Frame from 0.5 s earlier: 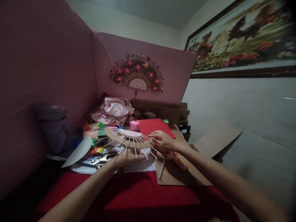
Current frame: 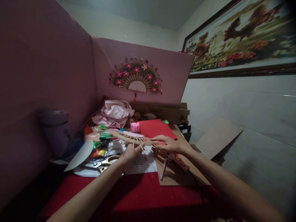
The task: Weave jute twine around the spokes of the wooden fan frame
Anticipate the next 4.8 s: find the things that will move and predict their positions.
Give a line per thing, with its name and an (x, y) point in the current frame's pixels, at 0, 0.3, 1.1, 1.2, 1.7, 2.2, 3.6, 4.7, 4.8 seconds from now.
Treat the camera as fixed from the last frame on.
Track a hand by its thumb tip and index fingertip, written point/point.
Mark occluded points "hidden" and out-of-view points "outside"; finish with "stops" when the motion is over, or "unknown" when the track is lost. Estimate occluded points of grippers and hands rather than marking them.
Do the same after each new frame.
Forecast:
wooden fan frame woven with jute: (132, 138) (132, 137) (133, 138) (133, 137) (137, 139) (139, 139) (135, 138) stops
floral-patterned hot glue gun: (174, 158) (173, 157) (171, 152) (172, 154) (175, 156) (175, 156) (187, 141) (185, 149) (184, 148)
left hand: (146, 143)/(146, 146) (148, 147)/(147, 147) (136, 150)/(136, 155) (136, 145)/(136, 149) (128, 129)/(126, 131) (138, 134)/(136, 137) (145, 139)/(144, 142) (142, 138)/(142, 141) (142, 138)/(142, 141)
right hand: (155, 147)/(150, 140) (155, 149)/(149, 149) (170, 149)/(171, 153) (175, 149)/(176, 152) (183, 152)/(185, 156) (183, 153)/(185, 156) (184, 147)/(183, 149) (180, 146)/(180, 151) (179, 145)/(179, 150)

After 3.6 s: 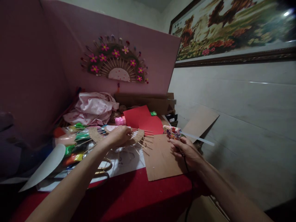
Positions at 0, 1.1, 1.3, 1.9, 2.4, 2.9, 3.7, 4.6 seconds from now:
floral-patterned hot glue gun: (174, 134) (172, 141) (171, 140) (170, 139) (172, 134) (158, 137) (153, 144) (153, 147)
left hand: (131, 136)/(130, 139) (127, 135)/(127, 138) (126, 135)/(127, 138) (127, 137)/(126, 141) (128, 138)/(128, 141) (134, 142)/(133, 144) (138, 141)/(136, 141) (137, 141)/(137, 143)
right hand: (171, 140)/(170, 142) (168, 138)/(167, 143) (166, 137)/(167, 142) (167, 137)/(165, 142) (171, 131)/(167, 137) (155, 140)/(159, 145) (155, 148)/(153, 145) (156, 150)/(153, 143)

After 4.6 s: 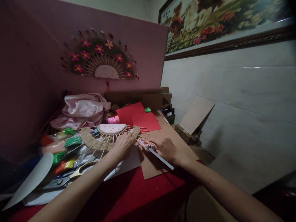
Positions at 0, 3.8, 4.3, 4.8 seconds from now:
floral-patterned hot glue gun: (147, 145) hidden hidden (140, 147)
left hand: (131, 141)/(131, 142) (125, 143)/(125, 147) stops

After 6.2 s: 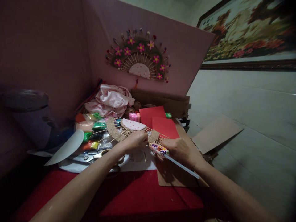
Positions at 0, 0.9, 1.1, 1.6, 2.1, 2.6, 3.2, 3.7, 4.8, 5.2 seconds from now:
floral-patterned hot glue gun: (160, 149) (163, 147) (166, 145) (164, 140) (160, 134) (157, 134) stops

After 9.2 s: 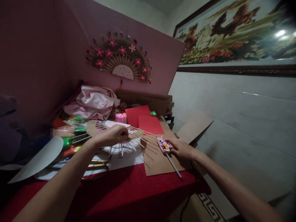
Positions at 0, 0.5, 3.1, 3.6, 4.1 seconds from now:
left hand: (129, 138)/(127, 140) (128, 134)/(126, 138) (127, 143)/(126, 145) stops
right hand: (171, 149)/(165, 142) (148, 152)/(146, 148) unknown

